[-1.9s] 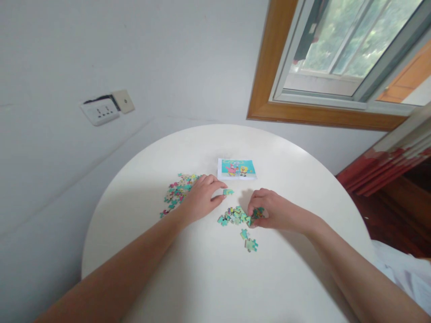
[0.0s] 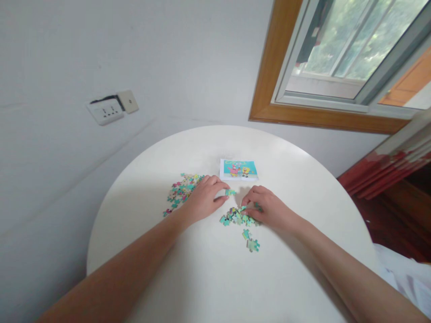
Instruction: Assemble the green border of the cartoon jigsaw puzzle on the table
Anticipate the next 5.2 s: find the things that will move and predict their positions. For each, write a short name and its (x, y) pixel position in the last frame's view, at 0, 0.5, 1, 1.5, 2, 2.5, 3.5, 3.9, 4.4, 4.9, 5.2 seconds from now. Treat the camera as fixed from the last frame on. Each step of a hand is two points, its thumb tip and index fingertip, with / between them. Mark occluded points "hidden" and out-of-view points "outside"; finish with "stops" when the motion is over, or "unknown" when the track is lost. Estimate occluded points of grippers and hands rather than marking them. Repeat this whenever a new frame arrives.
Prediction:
light green puzzle piece: (243, 208) (243, 188) (239, 192) stops
left hand: (227, 197)/(230, 190) (227, 196)/(231, 190) (229, 195)/(230, 191) (230, 194)/(229, 191) (230, 194)/(229, 189) (230, 193)/(229, 189) (223, 193)/(227, 188) (224, 193)/(227, 189) (224, 193)/(229, 190) (226, 213)/(233, 207) (231, 215)/(237, 209)
right hand: (245, 211)/(242, 207) (246, 186)/(246, 191) (243, 191)/(243, 192) (241, 195)/(238, 189) (239, 195)/(236, 189) (240, 195)/(237, 191) (264, 189)/(256, 188) (270, 212)/(261, 209) (268, 219)/(262, 217) (263, 220)/(256, 215) (257, 220)/(251, 220)

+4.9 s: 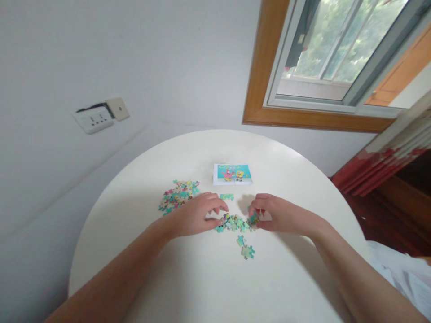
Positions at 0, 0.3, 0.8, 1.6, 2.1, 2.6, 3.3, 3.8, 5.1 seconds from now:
green patterned puzzle piece: hidden hidden hidden hidden (232, 217) (231, 213) (235, 208) (243, 204) hidden
left hand: (220, 220)/(227, 213) (225, 222)/(231, 215) (228, 227)/(230, 221) (226, 211)/(224, 215) (225, 208)/(223, 216) (229, 208)/(224, 214) (230, 212)/(230, 216) (225, 211)/(228, 212) (222, 222)/(229, 218)
right hand: (258, 225)/(250, 220) (252, 225)/(246, 226) (256, 219)/(251, 222) (251, 214)/(241, 215) (244, 220)/(238, 219) (236, 218)/(233, 214) (241, 208)/(237, 210) (248, 200)/(245, 204) (248, 242)/(239, 240)

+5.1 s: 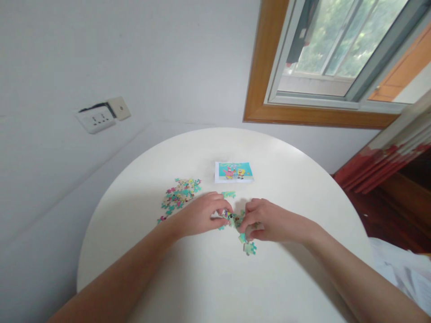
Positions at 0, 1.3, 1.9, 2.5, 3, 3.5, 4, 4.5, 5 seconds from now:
yellow and black puzzle piece: hidden hidden (230, 218) (231, 218) (232, 217) (267, 204) (268, 209) (265, 216) (268, 219)
left hand: (224, 220)/(230, 215) (225, 219)/(228, 218) (222, 219)/(228, 217) (223, 219)/(228, 218) (227, 214)/(229, 214) (211, 219)/(215, 217) (212, 225)/(216, 221) (217, 217)/(220, 218) (223, 211)/(225, 211)
right hand: (249, 239)/(241, 237) (253, 220)/(248, 221) (239, 222)/(233, 220) (239, 221)/(234, 219) (239, 217)/(237, 219) (270, 201)/(270, 205) (270, 207)/(275, 211) (266, 219)/(261, 216) (271, 219)/(268, 219)

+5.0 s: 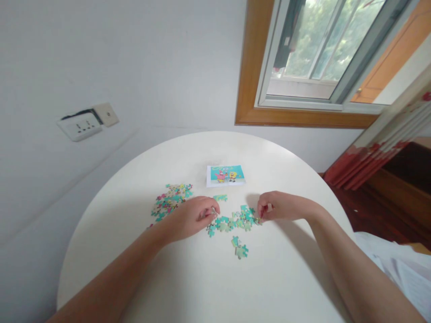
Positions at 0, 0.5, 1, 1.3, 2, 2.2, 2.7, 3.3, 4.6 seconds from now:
teal green puzzle piece: hidden hidden hidden hidden hidden (242, 213) (243, 212) (250, 202) (252, 203)
right hand: (262, 221)/(260, 220) (260, 211)/(253, 213) (255, 216)/(247, 214) (260, 209)/(247, 209) (248, 221)/(239, 223) (250, 210)/(241, 212) (247, 213)/(241, 214) (256, 200)/(252, 202) (260, 209)/(255, 211)

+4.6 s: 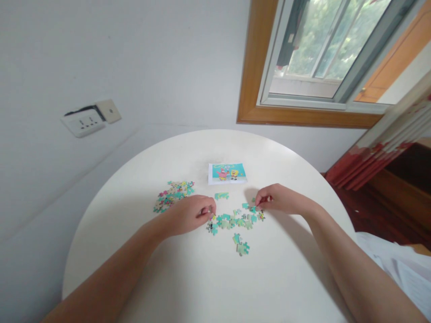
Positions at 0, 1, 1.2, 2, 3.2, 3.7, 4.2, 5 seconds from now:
light green puzzle piece: (241, 223) (241, 223) (241, 223) (241, 223) (241, 223) (240, 221) (240, 212) (231, 195)
left hand: (210, 214)/(211, 216) (211, 214)/(211, 216) (210, 214)/(211, 216) (210, 214)/(211, 216) (209, 214)/(211, 217) (210, 214)/(212, 216) (211, 208)/(216, 208) (218, 202)/(228, 196)
right hand: (261, 207)/(256, 209) (255, 216)/(250, 218) (257, 215)/(251, 218) (263, 211)/(255, 213) (262, 209)/(255, 212) (249, 222)/(241, 221) (244, 209)/(243, 211) (235, 193)/(235, 194)

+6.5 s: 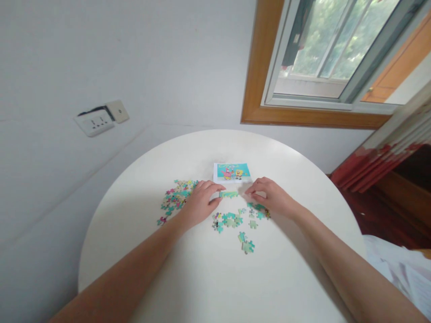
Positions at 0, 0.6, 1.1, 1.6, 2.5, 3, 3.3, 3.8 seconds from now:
pale green puzzle piece: (242, 212) (242, 212) (243, 207) (240, 194) stops
right hand: (252, 196)/(244, 195) (248, 212)/(243, 211) (246, 210)/(246, 208) (242, 194)/(244, 195) (244, 196)/(240, 190) (243, 196)/(239, 191) (243, 196)/(238, 190) (259, 213)/(250, 212)

